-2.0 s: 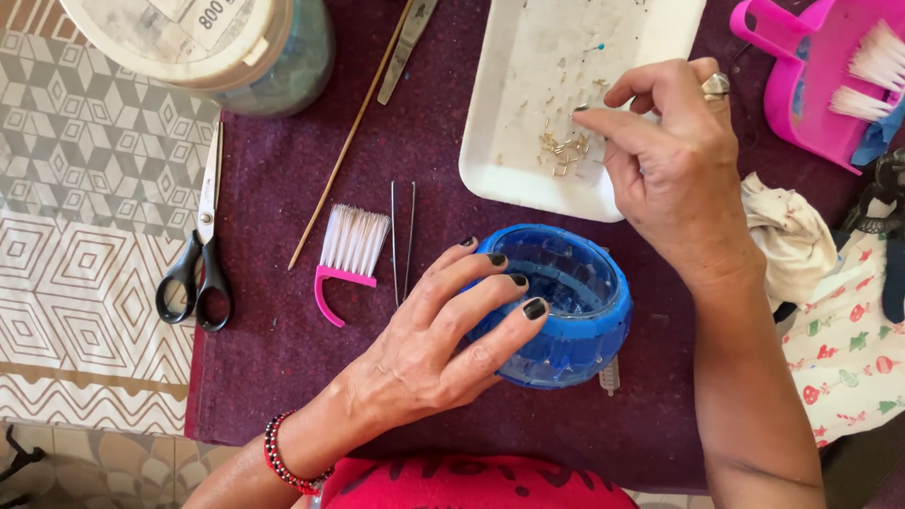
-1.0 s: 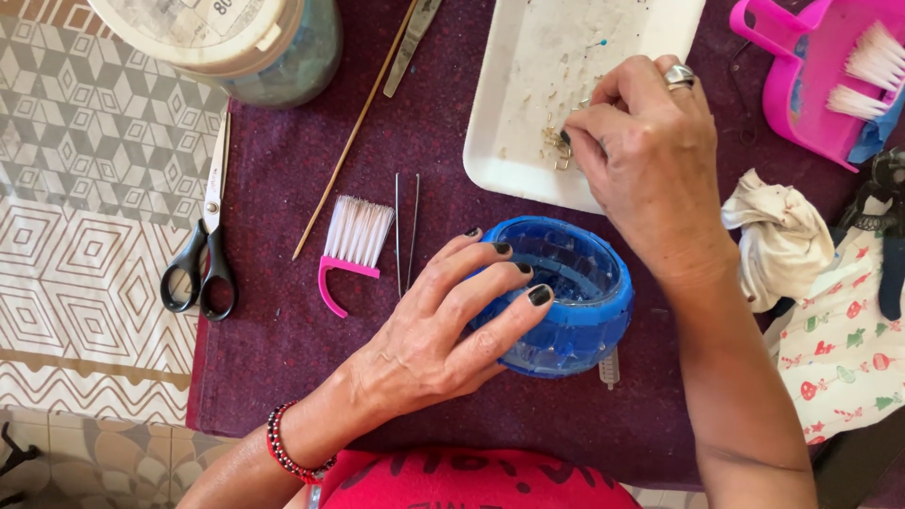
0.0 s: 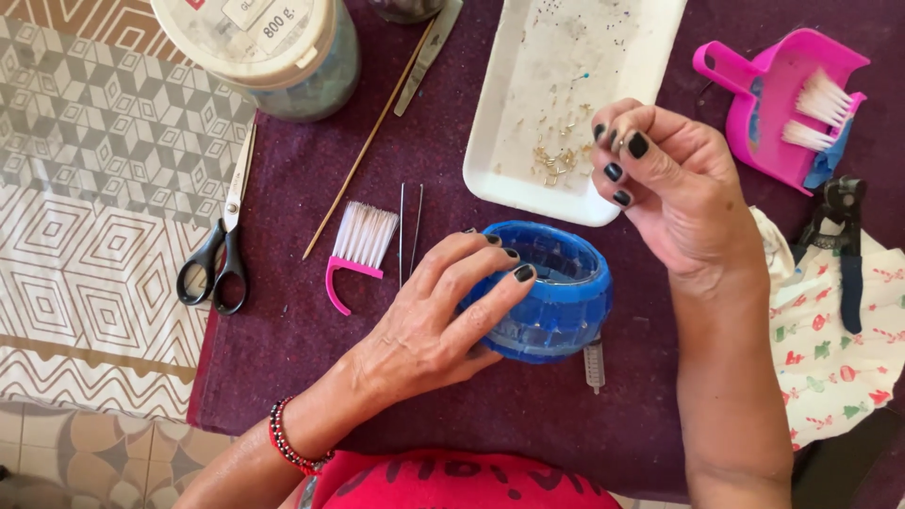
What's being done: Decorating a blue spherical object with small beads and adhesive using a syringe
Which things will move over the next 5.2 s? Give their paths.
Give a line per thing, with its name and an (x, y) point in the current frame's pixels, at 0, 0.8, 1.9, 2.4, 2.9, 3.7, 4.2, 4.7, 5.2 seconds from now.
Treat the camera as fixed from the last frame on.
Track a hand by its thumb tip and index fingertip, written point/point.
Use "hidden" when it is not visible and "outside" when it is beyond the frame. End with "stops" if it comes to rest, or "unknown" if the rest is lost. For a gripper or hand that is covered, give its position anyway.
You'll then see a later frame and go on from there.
small gold bead pin: (617, 140) (602, 305) (564, 313) hidden hidden hidden hidden hidden hidden
left hand: (504, 318)/(522, 280) (514, 320)/(525, 255) (518, 316)/(527, 258) (517, 315)/(525, 257) (517, 312)/(527, 262) (518, 309)/(528, 259) (515, 313)/(528, 258) (515, 316)/(526, 259) (507, 319)/(515, 249)
right hand: (623, 151)/(616, 142) (617, 308)/(619, 292) (581, 309)/(569, 300) (586, 327)/(579, 314) (584, 334)/(573, 317) (571, 324)/(565, 319) (562, 335)/(565, 317) (590, 386)/(577, 313) (572, 358)/(557, 306)

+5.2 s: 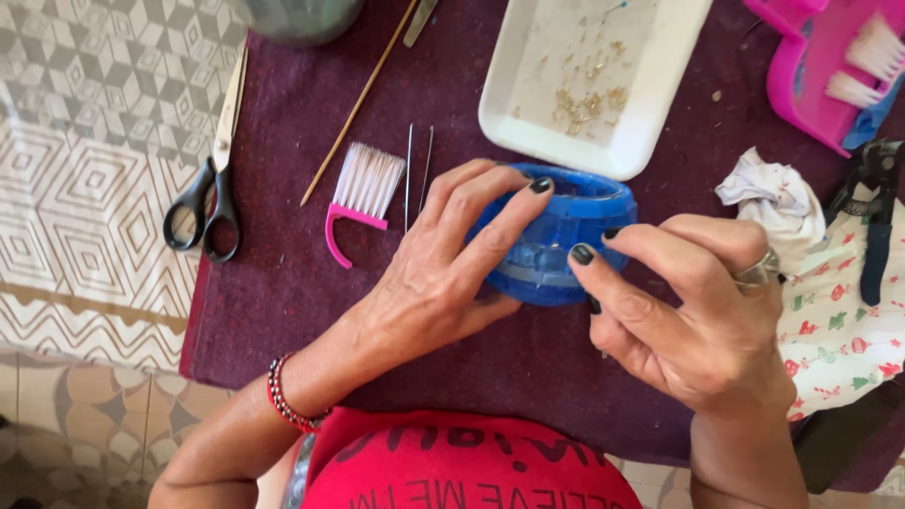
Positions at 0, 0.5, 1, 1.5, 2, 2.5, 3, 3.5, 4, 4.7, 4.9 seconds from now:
blue mosaic glass bowl: (554, 235) (556, 231) (557, 233) (555, 235) (552, 242) (556, 244) (557, 248) (554, 249) (552, 245) (570, 251) (567, 253)
left hand: (520, 274)/(537, 193) (526, 271)/(535, 189) (528, 271)/(537, 191) (527, 275)/(534, 194) (524, 283)/(522, 198) (515, 286)/(520, 184) (527, 287)/(533, 196) (527, 290)/(534, 200) (511, 289)/(511, 188) (537, 295)/(511, 179) (533, 293)/(519, 195)
right hand: (598, 313)/(581, 258) (646, 272)/(626, 247) (635, 291)/(615, 250) (629, 294)/(616, 254) (589, 321)/(644, 202) (595, 332)/(614, 235) (617, 253)/(618, 249) (612, 276)/(603, 252) (586, 357)/(719, 155) (555, 308)/(721, 189) (557, 298)/(702, 200)

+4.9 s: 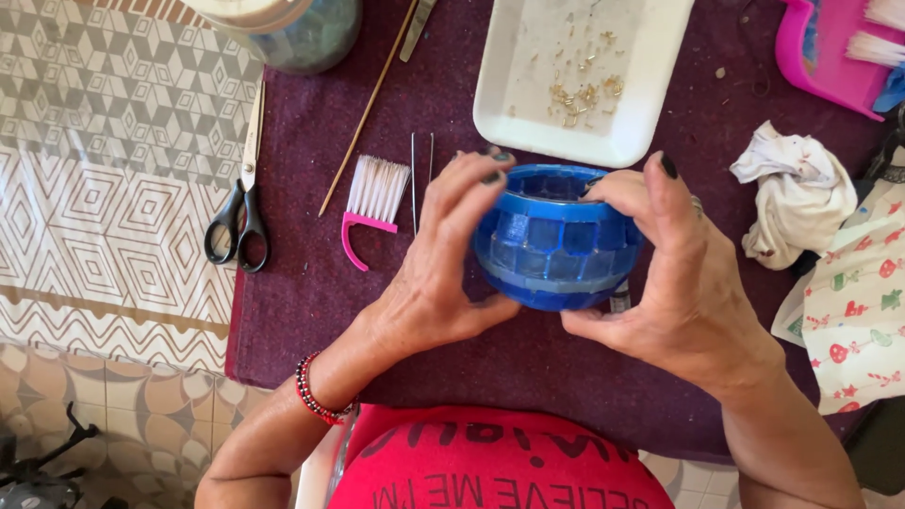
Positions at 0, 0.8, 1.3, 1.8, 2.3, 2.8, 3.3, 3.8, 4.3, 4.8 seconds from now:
blue mosaic glass bowl: (556, 238) (544, 233) (542, 232) (547, 233) (547, 234) (531, 231) stops
left hand: (531, 280)/(500, 185) (512, 275)/(501, 182) (523, 284)/(487, 184) (531, 275)/(491, 178) (523, 288)/(504, 188) (502, 276)/(484, 180) (518, 281)/(487, 182) (519, 273)/(487, 172) (521, 290)/(498, 212) (515, 283)/(479, 214)
right hand: (559, 286)/(664, 172) (538, 290)/(700, 157) (551, 286)/(692, 153) (553, 283)/(703, 180) (537, 282)/(697, 193) (545, 283)/(684, 138) (552, 289)/(698, 152) (554, 279)/(698, 179) (545, 286)/(714, 206) (535, 294)/(695, 242)

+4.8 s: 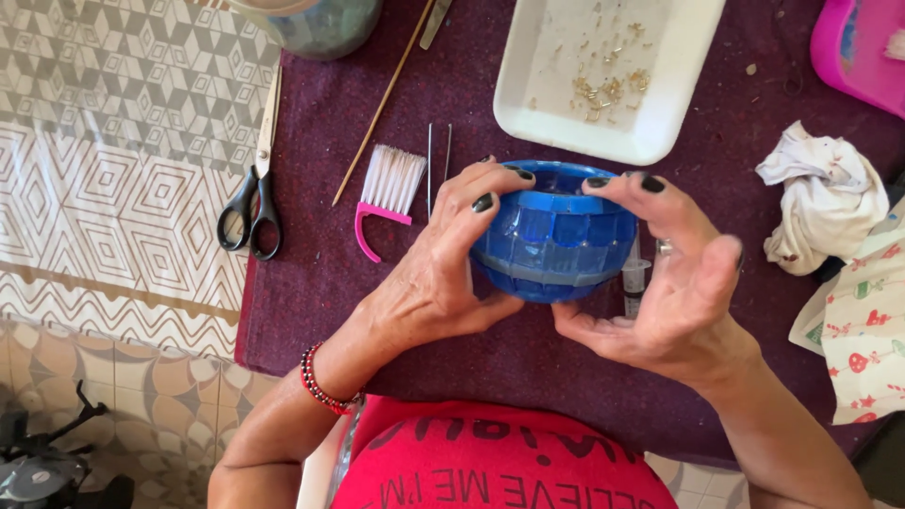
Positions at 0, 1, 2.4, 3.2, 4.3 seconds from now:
blue mosaic glass bowl: (553, 232) (555, 229) (558, 239) (567, 217) (552, 235)
left hand: (531, 281)/(500, 210) (539, 282)/(498, 203) (538, 293)/(484, 191) (557, 306)/(472, 149) (504, 319)/(488, 157)
right hand: (550, 292)/(729, 246) (546, 278)/(716, 226) (558, 299)/(640, 183) (560, 283)/(637, 225) (555, 285)/(786, 208)

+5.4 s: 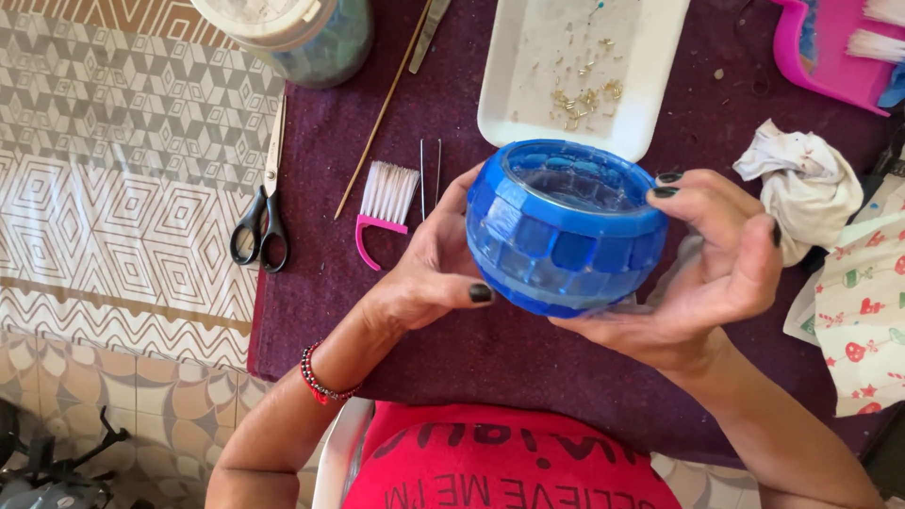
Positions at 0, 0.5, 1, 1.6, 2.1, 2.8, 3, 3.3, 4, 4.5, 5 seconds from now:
blue mosaic glass bowl: (566, 228) (550, 229) (538, 229) (570, 229) (563, 217) (565, 223) (570, 228) (574, 231) (557, 228) (578, 238) (575, 232)
left hand: (486, 296)/(502, 166) (484, 290)/(517, 184) (458, 271)/(506, 205) (468, 251)/(509, 174) (468, 235)/(505, 185) (471, 242)/(509, 187) (472, 242)/(520, 198) (480, 235)/(538, 219) (466, 225)/(519, 215) (473, 252)/(536, 210) (518, 340)/(500, 174)
right hand: (544, 300)/(767, 231) (536, 300)/(732, 241) (536, 296)/(726, 238) (556, 309)/(765, 275) (537, 291)/(650, 233) (553, 303)/(649, 197) (554, 312)/(673, 205) (550, 308)/(776, 247) (547, 299)/(721, 362) (562, 313)/(832, 281) (553, 307)/(838, 240)

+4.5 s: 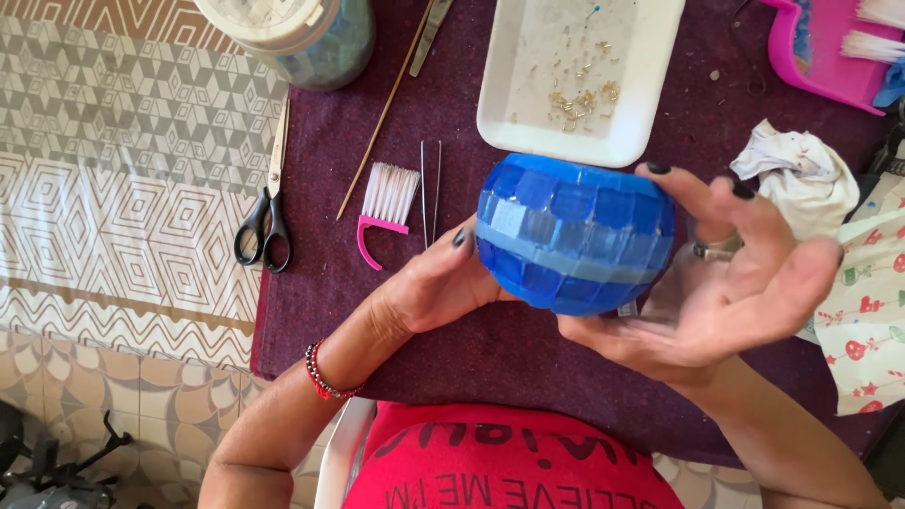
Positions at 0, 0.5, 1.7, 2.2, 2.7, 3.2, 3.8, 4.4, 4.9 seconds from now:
blue mosaic glass bowl: (574, 233) (571, 227) (571, 222) (580, 223) (565, 234) (547, 244) (515, 245) (515, 242) (543, 229)
left hand: (470, 247)/(534, 208) (515, 333)/(497, 172) (514, 315)/(497, 159) (484, 312)/(524, 205) (487, 309)/(511, 237) (479, 302)/(508, 234) (449, 242)/(491, 205) (448, 221)/(495, 199) (501, 330)/(526, 215)
right hand: (559, 308)/(818, 269) (550, 302)/(823, 229) (590, 276)/(763, 109) (638, 240)/(706, 94) (630, 217)/(622, 130) (599, 224)/(569, 161) (507, 358)/(612, 174) (489, 309)/(573, 195) (518, 304)/(616, 166)

